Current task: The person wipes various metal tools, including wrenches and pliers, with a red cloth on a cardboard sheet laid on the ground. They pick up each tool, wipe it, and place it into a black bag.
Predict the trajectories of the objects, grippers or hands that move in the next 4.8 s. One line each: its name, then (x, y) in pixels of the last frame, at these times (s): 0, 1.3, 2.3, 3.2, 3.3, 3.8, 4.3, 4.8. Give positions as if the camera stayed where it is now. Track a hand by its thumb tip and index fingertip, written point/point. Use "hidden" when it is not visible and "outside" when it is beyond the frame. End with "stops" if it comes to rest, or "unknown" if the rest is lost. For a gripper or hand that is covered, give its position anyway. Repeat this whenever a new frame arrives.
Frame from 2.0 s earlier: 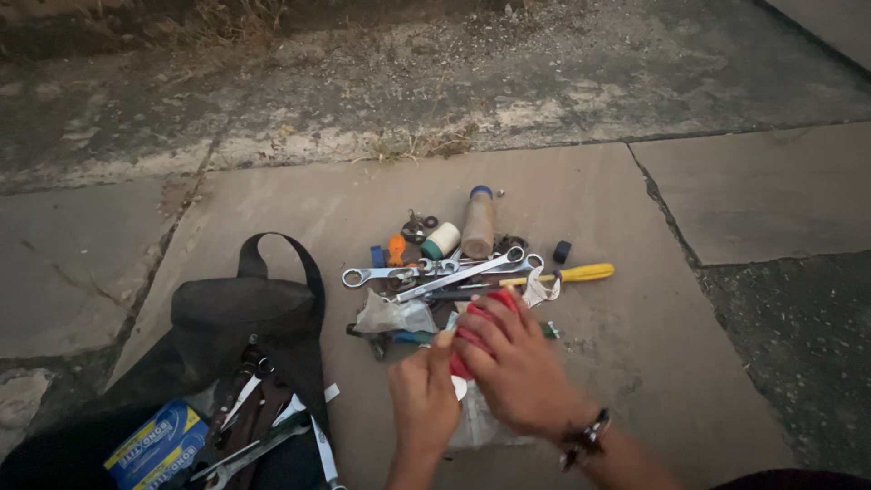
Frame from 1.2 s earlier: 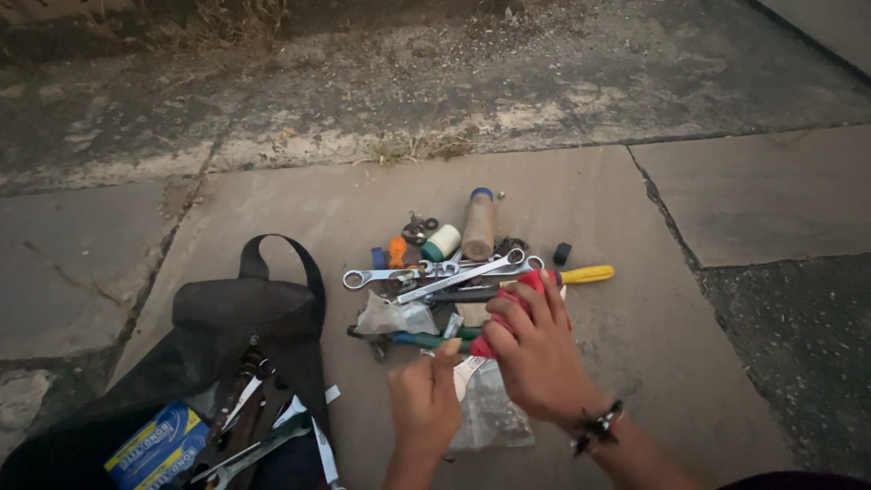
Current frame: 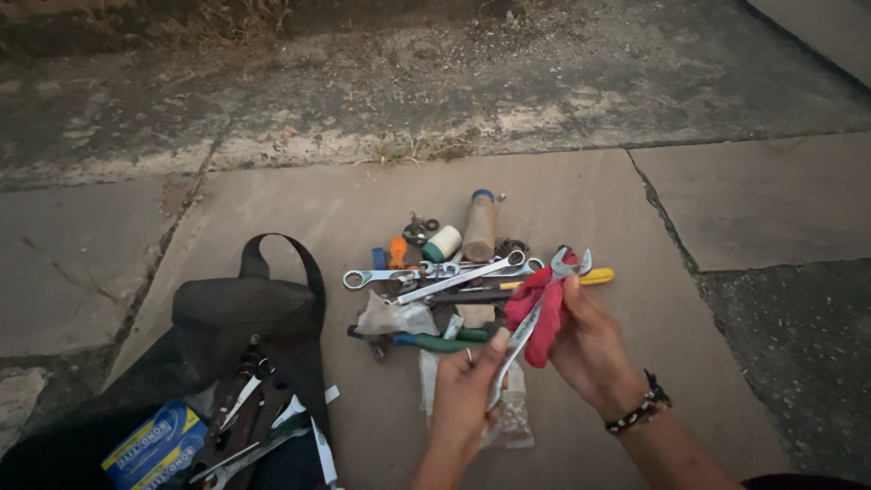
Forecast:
red cloth: (536, 313) (544, 320) (494, 341) (487, 367) (486, 369) (505, 313) (474, 325) (492, 339)
large open-end wrench: (528, 327) (545, 342) (507, 354) (530, 356) (532, 360) (482, 331) (498, 335) (480, 335)
left hand: (499, 339)/(500, 383) (478, 340)/(472, 340) (461, 330)/(481, 372) (458, 337)/(476, 381) (464, 339)/(481, 381) (408, 320)/(435, 360) (428, 330)/(456, 358) (405, 322)/(429, 361)
right hand: (579, 275)/(535, 280) (566, 277)/(542, 289) (487, 375)/(481, 316) (491, 375)/(489, 340) (487, 375)/(488, 342) (497, 354)/(478, 316) (469, 369)/(453, 324) (498, 354)/(492, 317)

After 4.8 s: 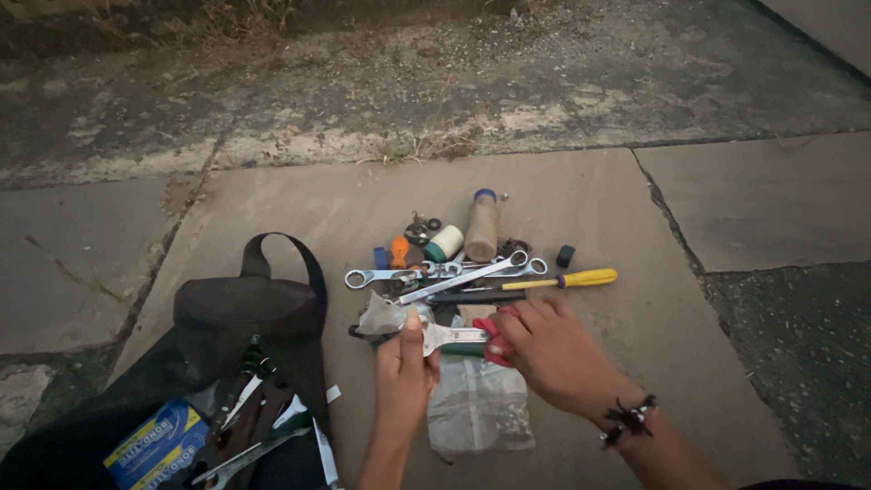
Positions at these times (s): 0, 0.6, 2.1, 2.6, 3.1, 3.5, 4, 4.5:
red cloth: (495, 340) (509, 325) (521, 314) (545, 357) (545, 357) (566, 321) (550, 336) (541, 344)
large open-end wrench: (483, 336) (487, 327) (487, 341) (477, 359) (473, 356) (489, 343) (495, 352) (484, 355)
left hand: (408, 323)/(432, 362) (416, 315)/(444, 357) (477, 351)/(453, 351) (468, 368)/(446, 358) (469, 366)/(452, 359) (486, 354)/(462, 350) (491, 366)/(466, 358) (475, 363)/(452, 359)
right hand: (502, 356)/(496, 318) (514, 342)/(511, 319) (526, 322)/(515, 301) (544, 352)/(511, 328) (541, 327)/(513, 330) (575, 299)/(560, 288) (557, 319)/(543, 309) (551, 329)/(537, 296)

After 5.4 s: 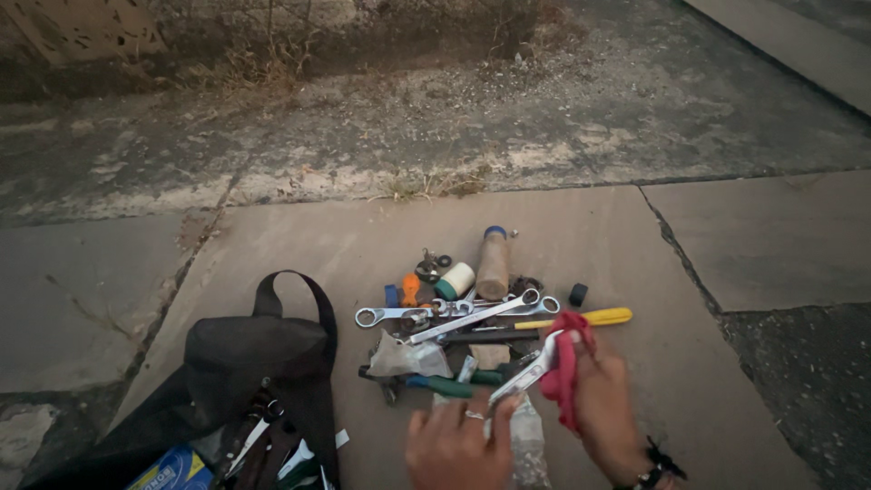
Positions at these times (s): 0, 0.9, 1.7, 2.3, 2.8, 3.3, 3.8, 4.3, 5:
red cloth: (565, 367) (547, 365) (567, 349) (564, 352) (532, 359) (490, 391) (528, 347) (568, 347) (560, 350)
large open-end wrench: (514, 385) (531, 389) (502, 393) (500, 394) (505, 388) (480, 366) (496, 383) (524, 381) (520, 378)
left hand: (510, 398)/(484, 394) (522, 408)/(527, 438) (489, 404)/(483, 454) (492, 406)/(487, 450) (491, 386)/(505, 438) (431, 387)/(481, 429) (484, 403)/(498, 409) (525, 425)/(508, 382) (526, 420)/(507, 378)
right hand: (574, 335)/(551, 336) (560, 341)/(545, 321) (559, 354)/(560, 304) (585, 323)/(558, 324) (530, 369)/(534, 350) (482, 435)/(465, 399) (522, 384)/(507, 353) (556, 368)/(540, 333) (551, 371)/(536, 333)

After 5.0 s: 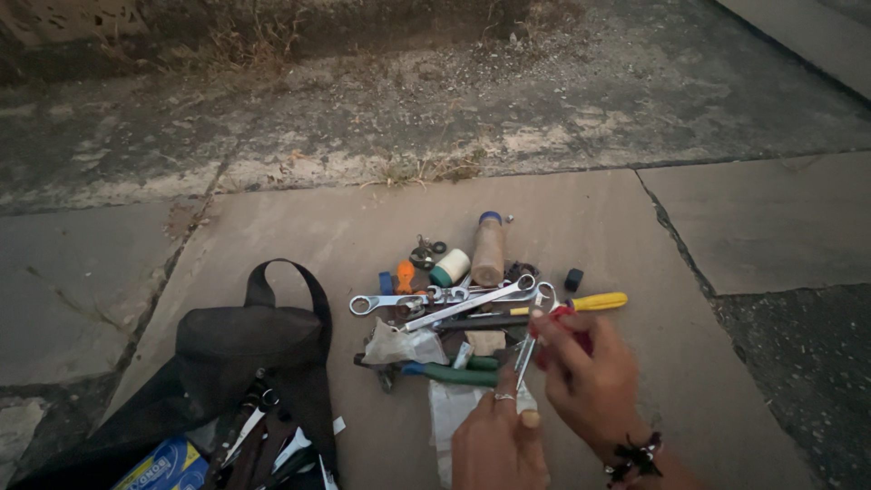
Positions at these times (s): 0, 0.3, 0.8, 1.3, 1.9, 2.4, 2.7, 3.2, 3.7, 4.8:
red cloth: (563, 336) (501, 363) (539, 341) (541, 346) (543, 315) (550, 330) (566, 347) (548, 325) (548, 323) (519, 346)
large open-end wrench: (523, 365) (491, 352) (511, 365) (500, 373) (512, 367) (520, 365) (531, 371) (514, 377) (517, 393) (505, 409)
left hand: (529, 407)/(509, 364) (492, 392)/(483, 370) (497, 393)/(501, 371) (475, 378)/(491, 357) (505, 390)/(502, 368) (518, 398)/(511, 354) (528, 402)/(514, 364) (501, 381)/(495, 397) (500, 399)/(477, 355) (491, 383)/(518, 407)
right hand: (555, 357)/(539, 319) (499, 402)/(483, 370) (539, 359)/(531, 342) (531, 371)/(512, 346) (528, 359)/(524, 326) (532, 336)/(533, 306) (559, 316)/(556, 302) (544, 339)/(542, 316) (528, 339)/(526, 319) (527, 360)/(526, 337)

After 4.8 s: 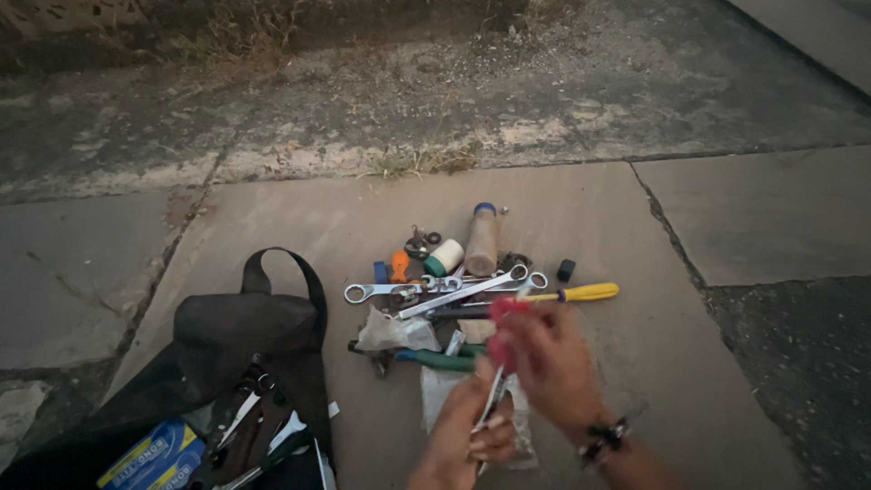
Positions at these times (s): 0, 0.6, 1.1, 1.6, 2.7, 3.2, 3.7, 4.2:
red cloth: (508, 331) (542, 330) (452, 381) (521, 349) (503, 323) (525, 331) (492, 361) (487, 373)
large open-end wrench: (493, 392) (493, 377) (419, 349) (467, 357) (480, 349) (470, 356) (377, 376) (259, 447)
left hand: (479, 367)/(506, 391) (488, 367)/(503, 349) (411, 353)/(426, 327) (439, 352)/(391, 324) (457, 352)/(480, 388) (445, 349)/(480, 379) (378, 373)/(399, 364) (293, 409)/(293, 405)
right hand: (515, 345)/(514, 322) (541, 304)/(539, 284) (447, 407)/(448, 359) (535, 359)/(510, 334) (503, 363)/(484, 322) (533, 321)/(523, 304) (503, 350)/(486, 339) (496, 361)/(480, 349)

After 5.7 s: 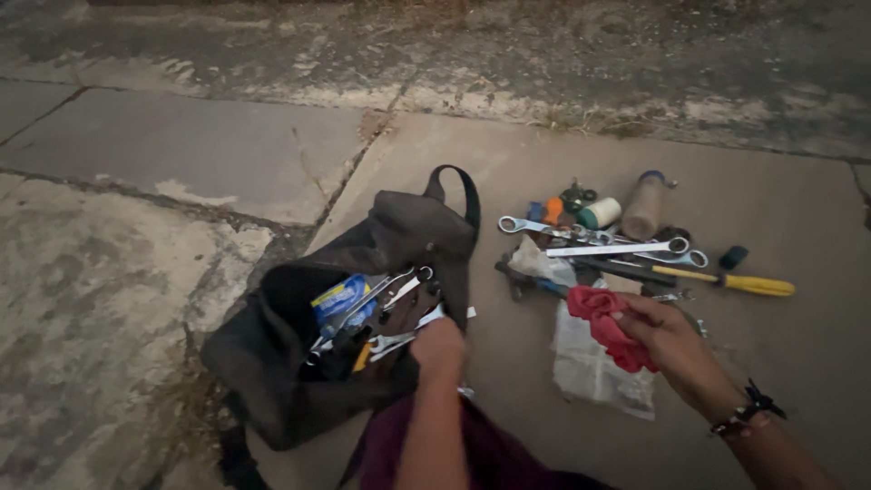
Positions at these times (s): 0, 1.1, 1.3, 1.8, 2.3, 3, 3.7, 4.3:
red cloth: (610, 327) (593, 335) (593, 338) (678, 311) (700, 306) (734, 284) (674, 275) (673, 275)
long ring wrench: (457, 378) (366, 293) (371, 287) stops
small wrench: (670, 297) (670, 297) (670, 297) (670, 297) (670, 297) (649, 277) (654, 288) (648, 281)
left hand: (452, 331)/(448, 330) (374, 295)/(351, 292) (417, 281)/(399, 274) (576, 295)/(572, 281) (617, 302)/(613, 290) (654, 285)/(639, 285) (631, 311)/(643, 300) (618, 306)/(632, 298)
right hand: (621, 315)/(602, 302) (605, 329)/(598, 316) (604, 331)/(596, 315) (694, 303)/(680, 294) (712, 297)/(700, 290) (755, 265)/(740, 257) (680, 294)/(678, 270) (677, 276)/(682, 239)

